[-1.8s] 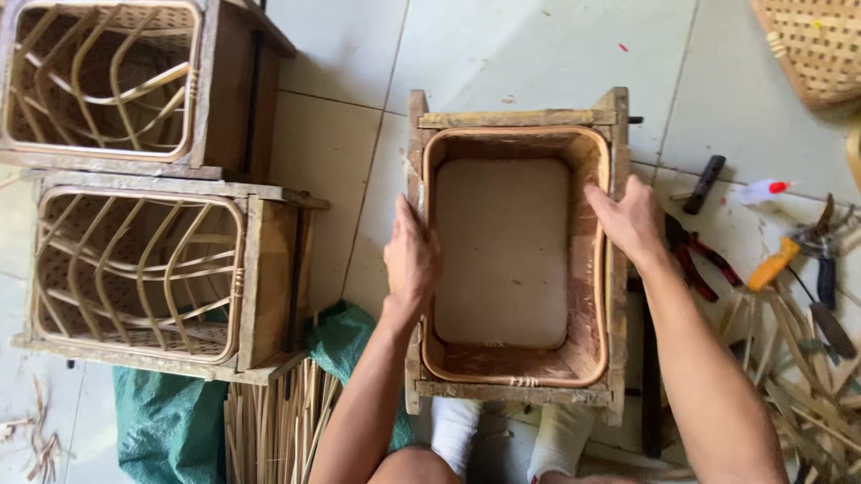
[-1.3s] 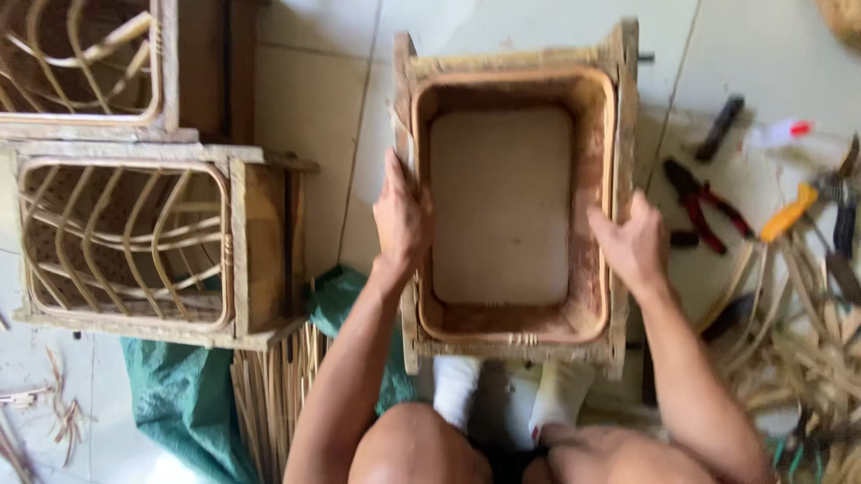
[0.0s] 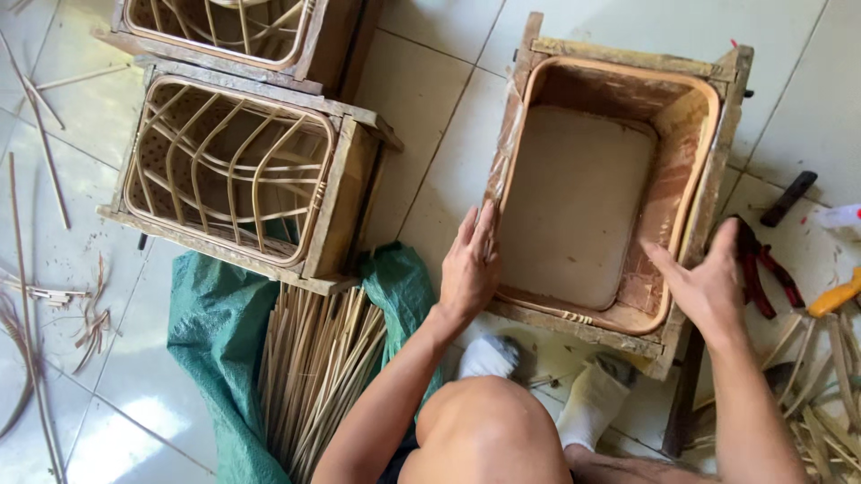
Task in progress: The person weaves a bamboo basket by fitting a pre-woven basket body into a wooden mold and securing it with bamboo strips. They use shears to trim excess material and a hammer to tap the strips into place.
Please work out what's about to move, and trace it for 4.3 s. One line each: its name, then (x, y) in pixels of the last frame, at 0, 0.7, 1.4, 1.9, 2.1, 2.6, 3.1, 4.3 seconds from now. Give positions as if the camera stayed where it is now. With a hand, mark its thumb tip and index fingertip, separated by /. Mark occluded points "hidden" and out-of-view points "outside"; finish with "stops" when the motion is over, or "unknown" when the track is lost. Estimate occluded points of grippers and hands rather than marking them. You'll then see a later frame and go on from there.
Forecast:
empty wooden mold with bamboo rim: (608, 199) (582, 151) (559, 110) (579, 119) (582, 121) (589, 142) (583, 134) (565, 154)
left hand: (493, 245)/(488, 201) (444, 223)/(458, 195) (496, 218)/(443, 184) (494, 232)/(445, 190) (498, 222)/(441, 184) (454, 154)/(428, 109) (447, 149)/(424, 114) (546, 76)/(587, 33)
right hand: (648, 246)/(737, 222) (583, 280)/(588, 274) (696, 93)/(730, 75) (716, 120)/(745, 107) (722, 122)/(761, 109) (581, 147)/(576, 143) (433, 101)/(431, 113) (626, 23)/(617, 45)

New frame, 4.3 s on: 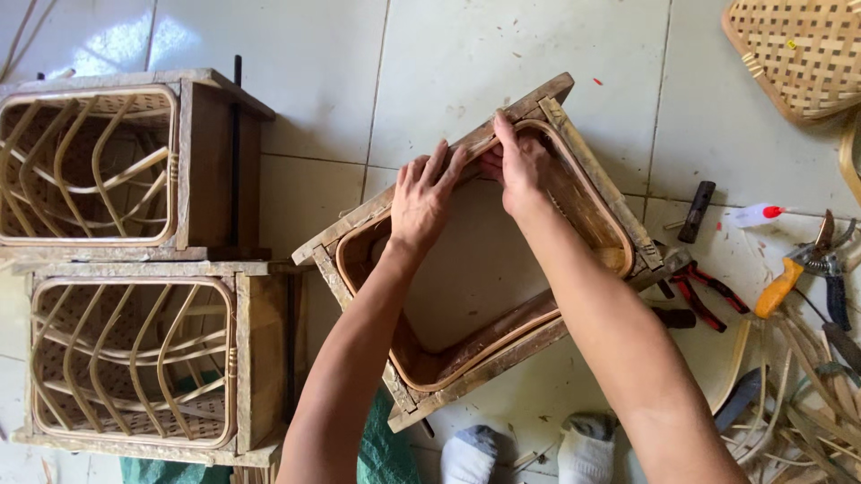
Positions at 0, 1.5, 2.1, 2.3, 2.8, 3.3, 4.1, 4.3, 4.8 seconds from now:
empty wooden mold with bamboo rim: (482, 255) (463, 258) (476, 283) (499, 276) (485, 300) (461, 276) (442, 252) (420, 238) (434, 221)
left hand: (439, 188)/(461, 147) (490, 334)/(487, 273) (490, 410)/(477, 389) (498, 410)/(488, 389) (433, 397)/(416, 359) (365, 342)/(325, 321) (326, 294)/(312, 272) (347, 339)/(344, 310) (468, 401)/(440, 344)
right hand: (501, 120)/(503, 132) (641, 304)/(647, 341) (539, 414)/(533, 369) (536, 400)/(517, 364) (620, 373)/(635, 337) (637, 354)/(655, 316) (527, 298)/(542, 255) (522, 213)/(531, 167) (611, 403)/(660, 356)

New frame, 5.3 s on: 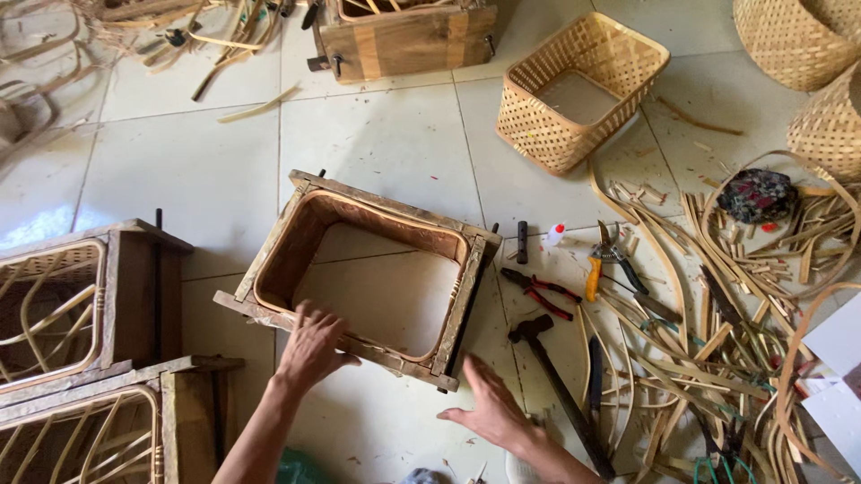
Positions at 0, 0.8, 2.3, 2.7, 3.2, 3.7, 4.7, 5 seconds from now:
empty wooden mold with bamboo rim: (366, 280) (382, 321) (382, 327) (382, 327) (382, 327) (382, 327) (398, 327) (389, 356)
flexible woven bamboo basket sleeve: hidden hidden (424, 62) (392, 218) (437, 348) (396, 228) (462, 209) (388, 227)
left hand: (363, 364)/(346, 323) (427, 402)/(399, 391) (376, 372)/(352, 336) (229, 340)/(243, 338) (233, 399)/(230, 373) (354, 320)/(369, 240) (452, 413)/(422, 387) (436, 463)/(408, 445)
right hand: (443, 410)/(468, 350) (572, 252)/(579, 216) (428, 132)/(436, 135) (423, 349)/(402, 325) (568, 300)/(573, 294) (407, 295)/(402, 253) (398, 234)/(398, 219) (364, 195)/(363, 173)

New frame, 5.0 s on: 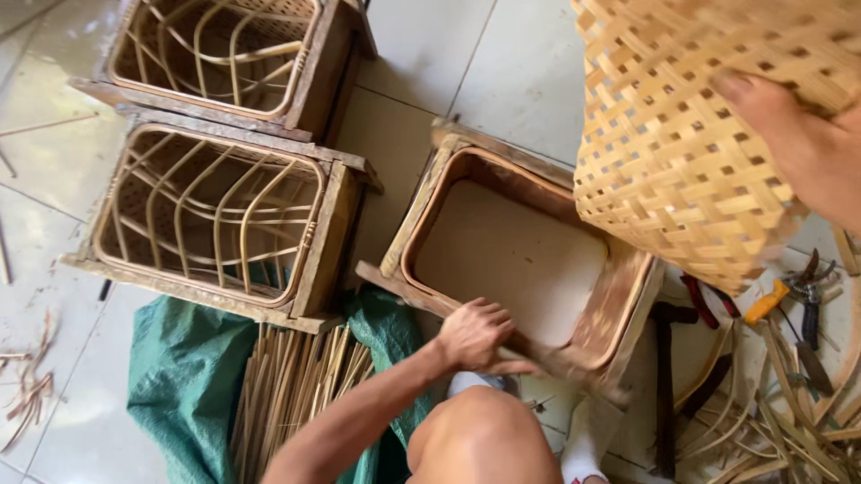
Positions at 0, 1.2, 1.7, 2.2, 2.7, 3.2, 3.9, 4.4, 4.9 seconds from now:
empty wooden mold with bamboo rim: (522, 255) (566, 219) (566, 219) (515, 220) (548, 192) stops
flexible woven bamboo basket sleeve: (700, 141) (546, 166) (554, 221) (670, 177) (605, 168) (586, 172) (555, 205) (543, 184) (546, 176)
left hand: (523, 366)/(499, 337) (462, 6)/outside (516, 86)/(512, 92) (467, 245)/(415, 217) (499, 66)/(455, 29) unknown
right hand: (718, 90)/(713, 58) (547, 177)/(566, 198) (550, 242)/(564, 261) (705, 76)/(699, 88) (608, 145)/(616, 165) (573, 191)/(583, 219) (562, 214)/(564, 225) (551, 184)/(557, 191) (547, 178)/(556, 190)

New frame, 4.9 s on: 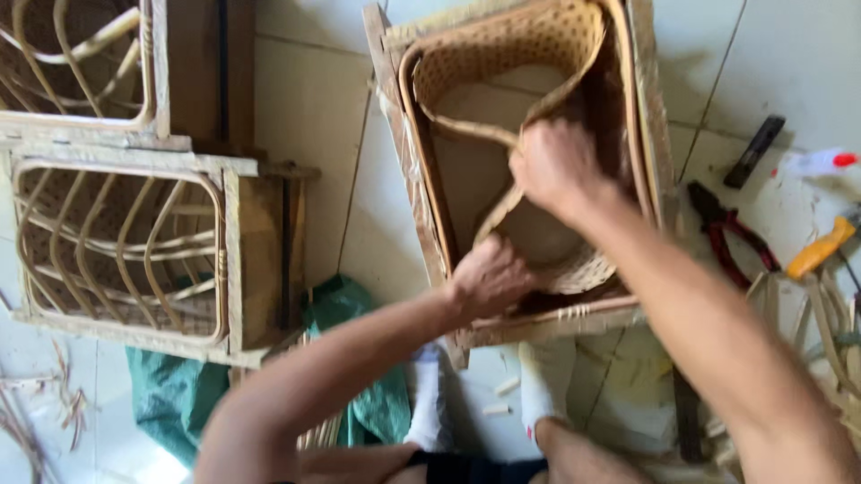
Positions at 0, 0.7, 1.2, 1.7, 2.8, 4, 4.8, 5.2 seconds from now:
empty wooden mold with bamboo rim: (525, 164) (525, 164) (535, 212) (526, 199) stops
flexible woven bamboo basket sleeve: (518, 151) (508, 168) (537, 214) (534, 223) (535, 203) (516, 197) (522, 202) (530, 210)
left hand: (517, 297)/(505, 291) (481, 323)/(466, 329) (457, 373)/(453, 361) (431, 112)/(371, 81) (554, 190)/(534, 165) (566, 61)/outside (439, 196)/(381, 169) (567, 166)/(563, 160)
right hand: (518, 157)/(534, 167) (594, 202)/(590, 173) (591, 370)/(581, 339) (464, 143)/(459, 134) (610, 74)/(668, 11) (564, 205)/(587, 196) (422, 159)/(412, 139) (600, 98)/(635, 87)

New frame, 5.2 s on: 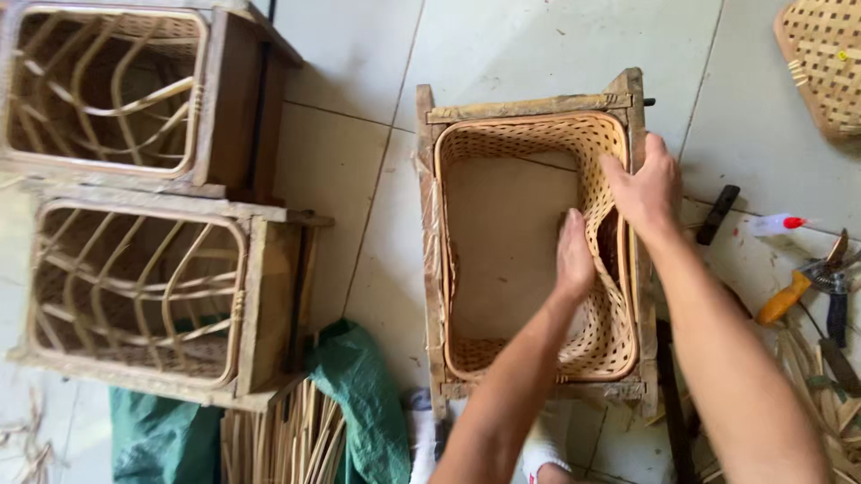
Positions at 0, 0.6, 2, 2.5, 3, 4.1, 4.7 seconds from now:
flexible woven bamboo basket sleeve: (535, 247) (544, 237) (536, 233) (535, 231) (540, 235) (535, 229) (527, 232)
left hand: (572, 208)/(566, 202) (578, 197)/(563, 183) (438, 143)/(413, 111) (458, 160)/(408, 120) (588, 203)/(587, 200) (458, 237)/(412, 208) (446, 248)/(424, 235)
right hand: (603, 150)/(632, 142) (601, 172)/(641, 143) (463, 236)/(464, 247) (535, 199)/(552, 156) (610, 130)/(638, 110) (444, 235)/(433, 214) (461, 149)/(448, 159)

